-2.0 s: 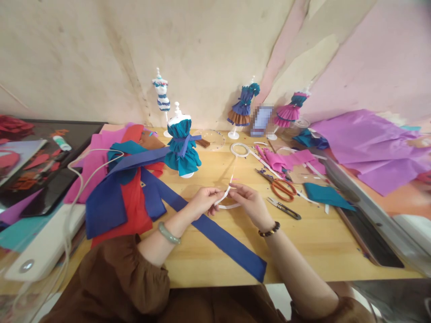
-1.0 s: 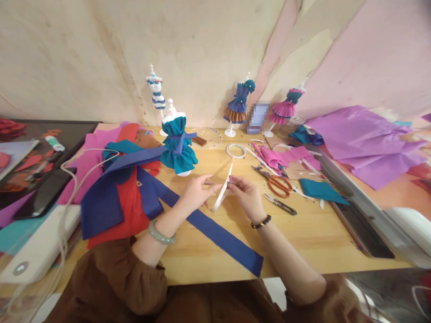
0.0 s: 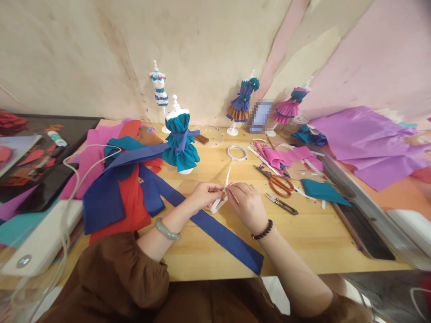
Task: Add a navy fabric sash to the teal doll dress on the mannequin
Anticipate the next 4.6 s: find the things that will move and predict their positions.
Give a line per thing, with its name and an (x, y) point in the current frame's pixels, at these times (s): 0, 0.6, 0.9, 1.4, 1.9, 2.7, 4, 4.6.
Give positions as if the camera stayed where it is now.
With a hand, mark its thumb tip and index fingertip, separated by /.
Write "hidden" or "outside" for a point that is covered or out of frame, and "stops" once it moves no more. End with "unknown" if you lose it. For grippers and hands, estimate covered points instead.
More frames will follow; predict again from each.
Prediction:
white tape strip: (220, 201) (222, 196) (221, 201) (226, 201) (225, 192) (227, 198) (217, 215) (223, 210)
left hand: (227, 193)/(228, 194) (223, 194)/(221, 189) (229, 196)/(226, 178) (229, 198)/(231, 186) (226, 198)/(224, 171) (231, 200)/(230, 184) (230, 197)/(227, 173) (230, 191)/(234, 192)
right hand: (228, 191)/(224, 193) (235, 189)/(231, 189) (230, 193)/(226, 195) (235, 192)/(230, 193) (228, 194)/(226, 191) (234, 197)/(232, 195) (232, 196)/(234, 186) (236, 197)/(226, 186)

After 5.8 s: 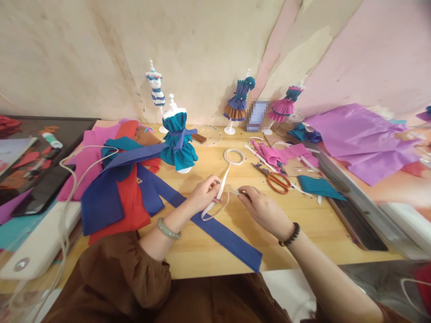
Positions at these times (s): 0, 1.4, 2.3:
black thread snips: (240, 192) (248, 201) (254, 206)
left hand: (223, 185)/(221, 185) (222, 184)/(219, 185) (223, 190)/(220, 172)
right hand: (241, 195)/(238, 192) (252, 202)/(248, 199) (248, 183)/(246, 187)

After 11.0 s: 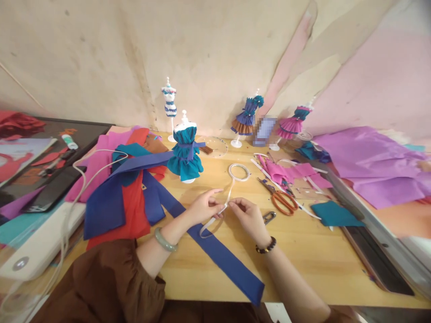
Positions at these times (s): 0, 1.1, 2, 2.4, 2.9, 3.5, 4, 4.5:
black thread snips: (269, 217) (269, 217) (269, 217) (263, 216) (257, 215) (236, 203) stops
white tape strip: (213, 220) (206, 235) (208, 234) (211, 232) (215, 235) stops
left hand: (227, 207)/(224, 191) (225, 210)/(229, 202) (220, 210)/(225, 206) (221, 210)/(224, 203) (228, 207)/(225, 199) (227, 210)/(227, 195) (228, 215)/(230, 199) (228, 216)/(230, 200)
right hand: (228, 202)/(228, 205) (227, 206)/(225, 207) (231, 207)/(227, 203) (256, 216)/(242, 201) (262, 220)/(253, 214) (237, 206)/(235, 203) stops

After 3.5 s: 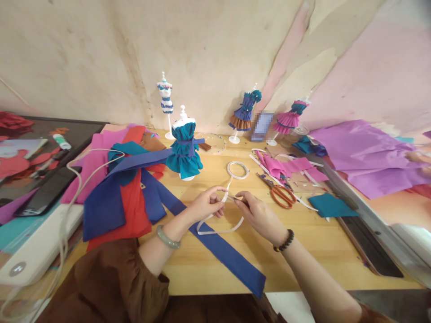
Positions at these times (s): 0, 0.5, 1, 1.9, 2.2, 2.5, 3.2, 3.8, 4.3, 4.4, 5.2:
black thread snips: (237, 198) (233, 198) (234, 198) (237, 207) (234, 214) (235, 216) (260, 225) stops
white tape roll: (237, 170) (237, 170) (237, 170) (237, 170) (237, 170) (237, 170) (237, 170) (240, 156) stops
white tape strip: (215, 231) (216, 233) (216, 232) (213, 231) (212, 232) (212, 233) (206, 225) (225, 186) (233, 222) (234, 223) (237, 232)
left hand: (228, 206)/(227, 192) (229, 210)/(230, 195) (229, 211)/(231, 196) (230, 208)/(224, 182) (228, 202)/(220, 179) (227, 205)/(219, 179) (224, 201)/(216, 174) (221, 196)/(220, 178) (218, 188)/(217, 177) (218, 189)/(219, 178) (173, 156)/(158, 146)
right hand: (238, 202)/(236, 199) (236, 200)/(234, 198) (237, 199)/(236, 197) (244, 206)/(241, 198) (236, 214)/(233, 201) (235, 217)/(233, 204) (257, 205)/(253, 201) (244, 166)/(237, 163) (219, 181)/(217, 185) (217, 181)/(217, 186) (231, 195)/(232, 201)

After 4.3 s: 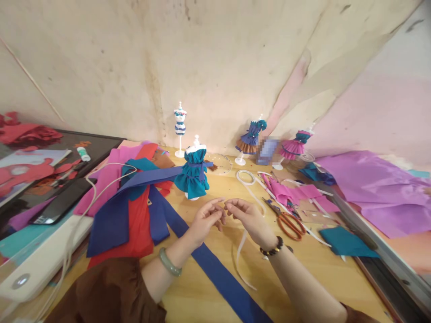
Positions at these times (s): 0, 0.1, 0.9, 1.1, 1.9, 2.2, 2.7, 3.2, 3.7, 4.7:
white tape strip: (240, 251) (241, 252) (244, 263) stops
left hand: (225, 212)/(224, 199) (225, 212)/(226, 200) (184, 177)/(172, 167) (195, 168)/(178, 143) (199, 168)/(186, 141) (201, 169)/(190, 141) (203, 169)/(191, 143) stops
right hand: (226, 205)/(224, 208) (225, 205)/(224, 209) (238, 221)/(239, 227) (233, 228)/(228, 222) (209, 170)/(222, 148) (216, 172)/(230, 148) (209, 185)/(207, 182) (204, 177)/(205, 173) (201, 177)/(203, 181) (205, 170)/(206, 174)

